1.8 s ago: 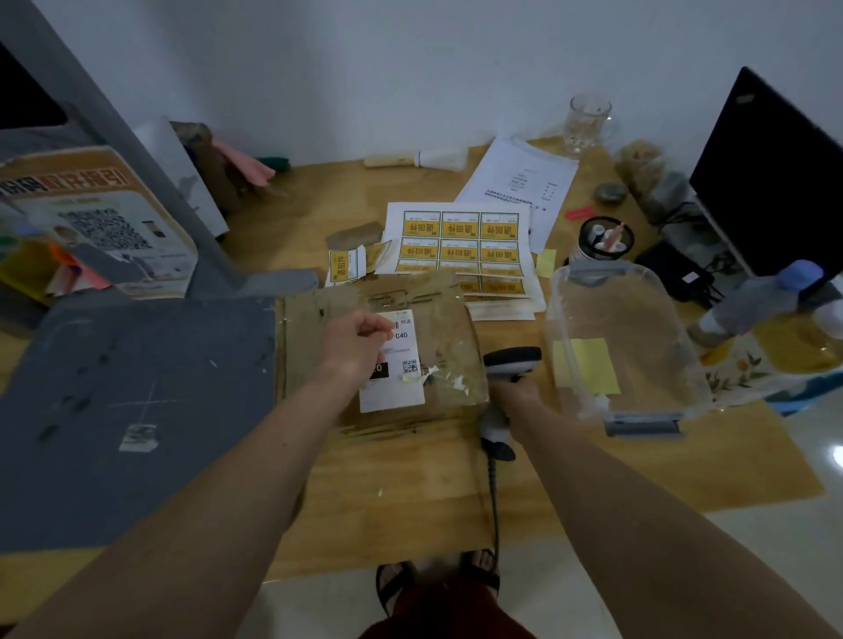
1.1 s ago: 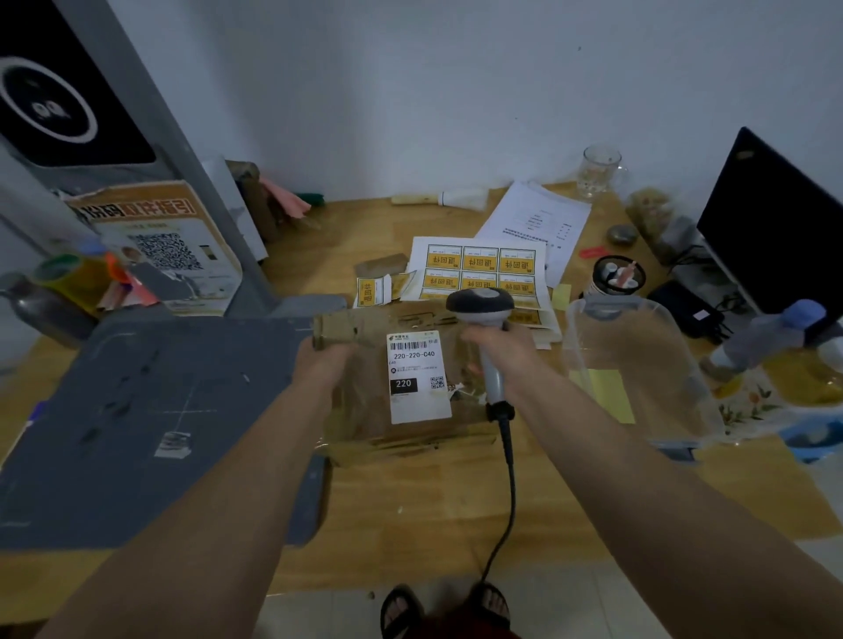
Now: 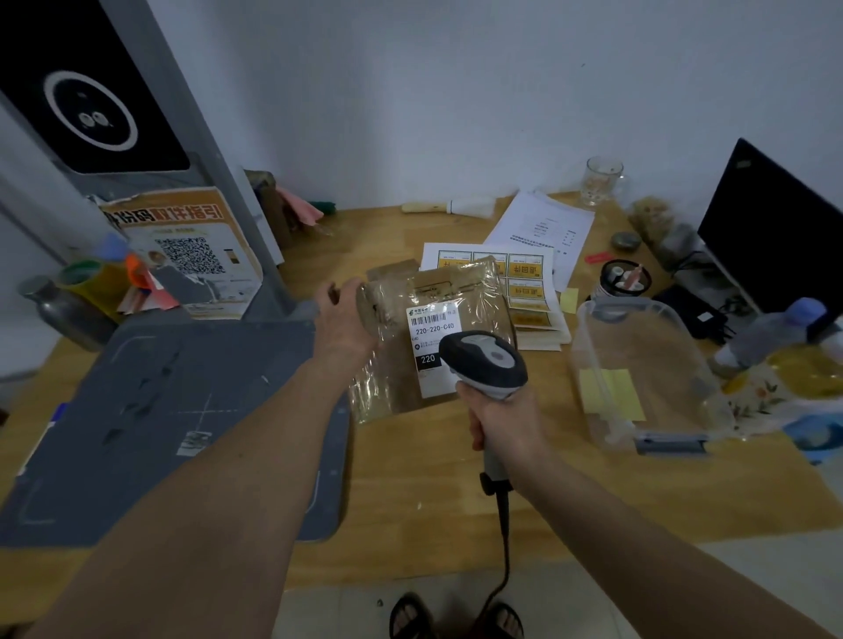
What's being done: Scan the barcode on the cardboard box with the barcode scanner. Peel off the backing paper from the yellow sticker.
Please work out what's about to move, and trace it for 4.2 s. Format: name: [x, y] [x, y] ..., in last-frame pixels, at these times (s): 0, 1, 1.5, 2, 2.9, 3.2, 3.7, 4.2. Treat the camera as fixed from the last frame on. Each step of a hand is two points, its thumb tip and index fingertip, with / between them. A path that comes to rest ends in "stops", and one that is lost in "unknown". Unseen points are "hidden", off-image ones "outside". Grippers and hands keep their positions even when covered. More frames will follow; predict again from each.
taped cardboard box with shipping label: [428, 337] [431, 338] [428, 340] [428, 342] [411, 372] [425, 408] [428, 405] [440, 416]
corded barcode scanner: [489, 385] [559, 373] [548, 391] [531, 404] [537, 428] stops
left hand: [378, 343]/[365, 285] [375, 341]/[365, 282] [375, 343]/[356, 280] [377, 346]/[359, 280] [356, 318]/[305, 331] [374, 372]/[323, 386] [343, 348]/[351, 360] [344, 292]/[339, 313]
right hand: [459, 386]/[464, 391] [524, 385]/[552, 362] [522, 400]/[540, 385] [528, 413]/[540, 401] [500, 325]/[514, 359] [505, 354]/[523, 392] [523, 347]/[535, 362] [459, 299]/[445, 307]

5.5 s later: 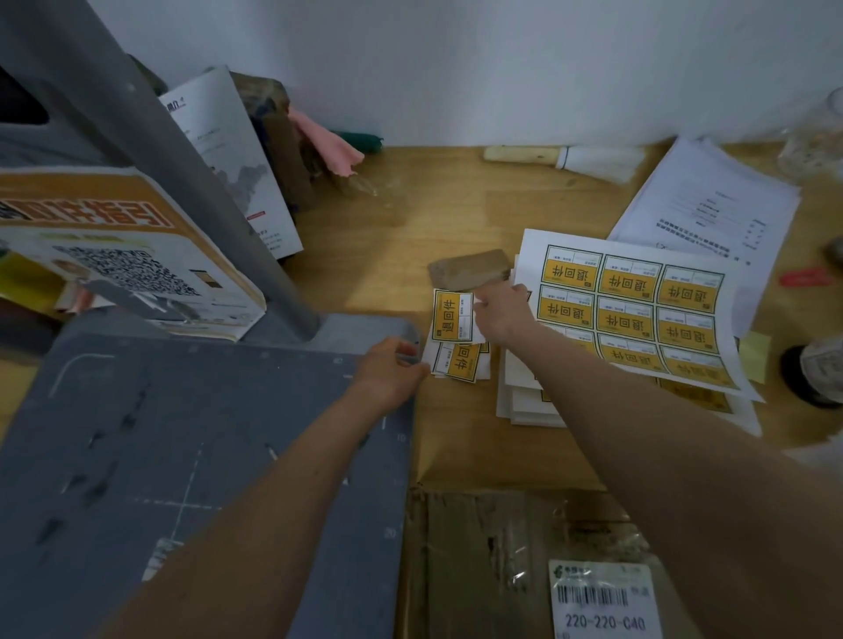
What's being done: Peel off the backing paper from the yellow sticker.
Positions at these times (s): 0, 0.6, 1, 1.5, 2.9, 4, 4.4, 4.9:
yellow printed sticker: [454, 316] [474, 327] [511, 340] [699, 530] hidden hidden hidden hidden
left hand: [428, 365]/[416, 351] [466, 352]/[436, 334] [464, 342]/[477, 327] [631, 462]/[620, 444] unknown
right hand: [488, 303]/[477, 319] [507, 307]/[503, 286] [576, 339]/[560, 321] [728, 447]/[714, 427] unknown

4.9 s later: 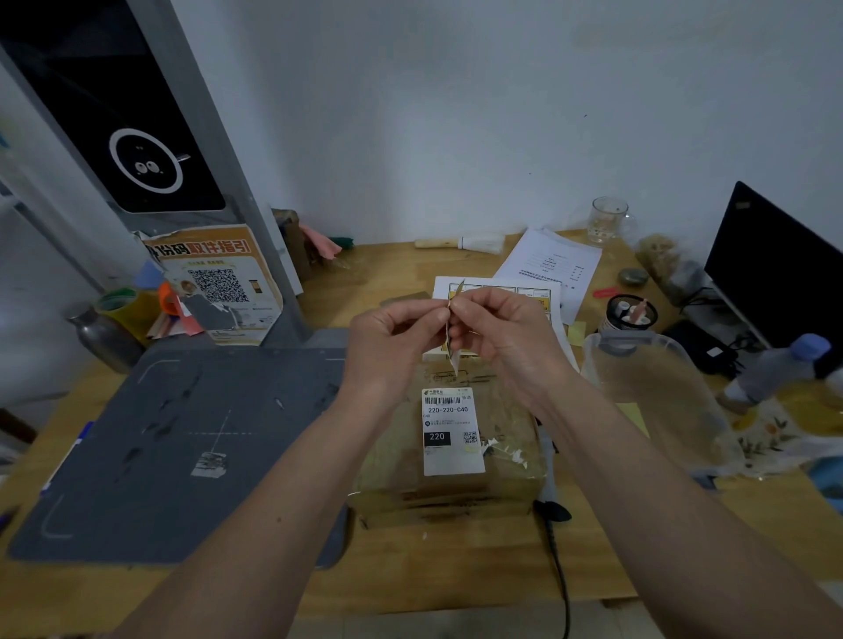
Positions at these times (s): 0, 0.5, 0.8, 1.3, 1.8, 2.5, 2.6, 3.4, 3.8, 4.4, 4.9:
yellow printed sticker: [452, 329] [451, 332] [453, 334] [453, 336] [459, 316] [451, 321] [451, 322] [454, 355] [451, 352] [452, 352] [449, 341]
left hand: [443, 314]/[447, 302] [441, 309]/[447, 311] [439, 314]/[449, 317] [439, 318]/[449, 319] [455, 332]/[457, 334] [447, 312]/[450, 281] [446, 313]/[451, 281] [448, 315]/[456, 305] [441, 310]/[452, 316] [438, 315]/[447, 320] [443, 325]/[445, 312]
right hand: [451, 307]/[447, 311] [447, 318]/[452, 318] [451, 321]/[456, 319] [449, 324]/[454, 325] [458, 295]/[466, 316] [445, 327]/[457, 324] [444, 332]/[454, 324] [459, 305]/[448, 303] [454, 310]/[439, 304] [449, 316]/[435, 308] [450, 313]/[452, 298]

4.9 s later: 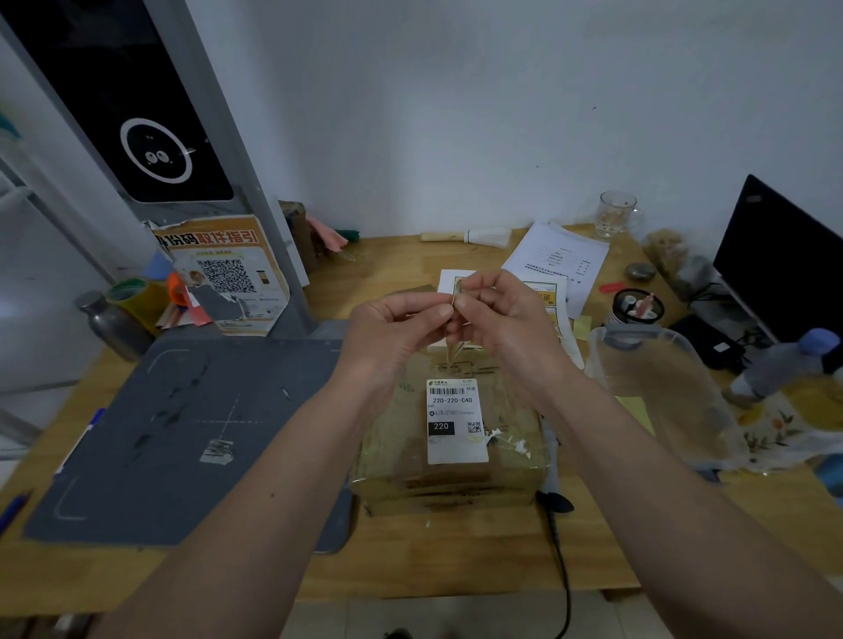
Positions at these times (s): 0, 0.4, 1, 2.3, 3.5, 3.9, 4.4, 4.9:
yellow printed sticker: [454, 329] [455, 329] [447, 309] [437, 306] [432, 286] [442, 280] stops
pale yellow backing paper: hidden hidden [443, 309] [432, 305] [429, 283] [438, 277] stops
left hand: [448, 313]/[451, 301] [450, 311]/[451, 297] [442, 304]/[397, 295] [431, 322]/[412, 267] [453, 315]/[446, 317] [448, 313]/[447, 313] stops
right hand: [456, 302]/[458, 287] [457, 301]/[451, 290] [454, 313]/[457, 296] [454, 322]/[456, 319] [456, 309]/[447, 321] [457, 309]/[453, 325] [455, 314]/[452, 317] [455, 317]/[452, 318]

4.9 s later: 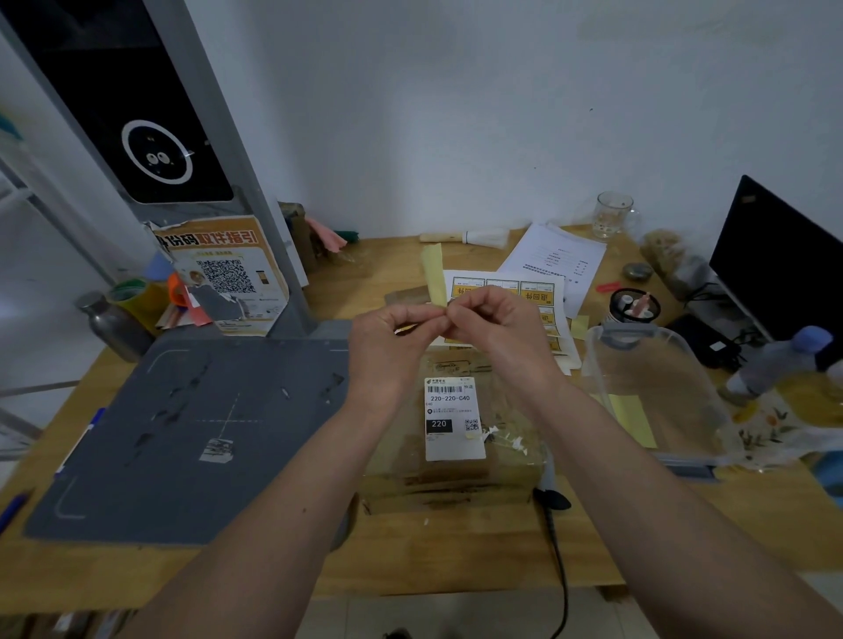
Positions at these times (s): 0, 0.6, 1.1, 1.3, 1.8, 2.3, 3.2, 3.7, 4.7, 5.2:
yellow printed sticker: [436, 279] [437, 278] [438, 281] [451, 283] [448, 295] [446, 295] [450, 303] [460, 304] [454, 321] [464, 303]
pale yellow backing paper: [433, 277] [435, 275] [436, 278] [450, 283] [439, 299] [425, 301] [431, 296] [451, 300] [444, 299] [425, 307]
left hand: [447, 316]/[448, 307] [442, 311]/[455, 303] [443, 309]/[449, 302] [446, 306]/[444, 299] [427, 304]/[437, 305] [415, 319]/[425, 321] [411, 317]/[430, 301] [431, 323]/[445, 311] [448, 293]/[441, 292] [413, 313]/[411, 313]
right hand: [451, 314]/[448, 315] [448, 318]/[451, 311] [453, 315]/[450, 312] [452, 316]/[445, 313] [452, 316]/[448, 318] [449, 321]/[446, 323] [456, 314]/[446, 303] [467, 276]/[475, 285] [451, 301]/[456, 306] [476, 293]/[485, 297]

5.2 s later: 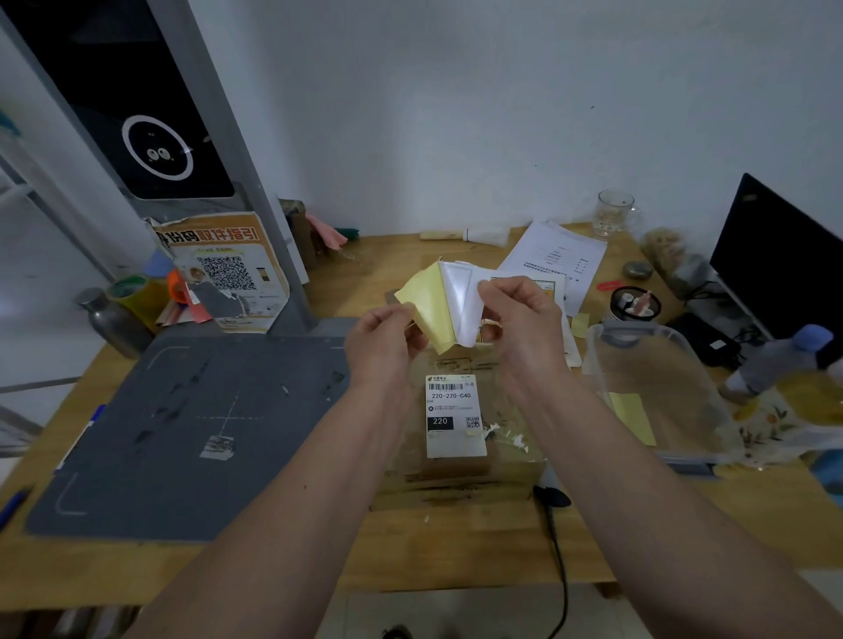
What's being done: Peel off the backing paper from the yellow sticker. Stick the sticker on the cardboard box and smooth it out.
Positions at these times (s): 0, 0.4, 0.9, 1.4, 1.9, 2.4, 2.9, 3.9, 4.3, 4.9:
yellow printed sticker: [466, 300] [462, 310] [465, 297] [508, 273] [605, 284] [739, 330] [748, 326] [522, 321] [439, 316] [394, 310]
pale yellow backing paper: [427, 304] [424, 305] [417, 302] [443, 306] [499, 315] [628, 363] [622, 419] stops
left hand: [415, 310]/[413, 311] [412, 308]/[412, 312] [410, 305]/[405, 311] [433, 323]/[429, 322] [489, 320]/[481, 327] [617, 370]/[625, 373] [616, 387]/[622, 393] [534, 356]/[510, 343] [457, 345]/[445, 346] [397, 330]/[392, 326]
right hand: [478, 290]/[487, 294] [466, 300]/[477, 304] [486, 293]/[494, 296] [532, 278]/[544, 274] [625, 286]/[620, 286] [756, 330]/[756, 346] [770, 325]/[757, 334] [528, 328]/[524, 337] [454, 331]/[447, 334] [397, 322]/[400, 325]

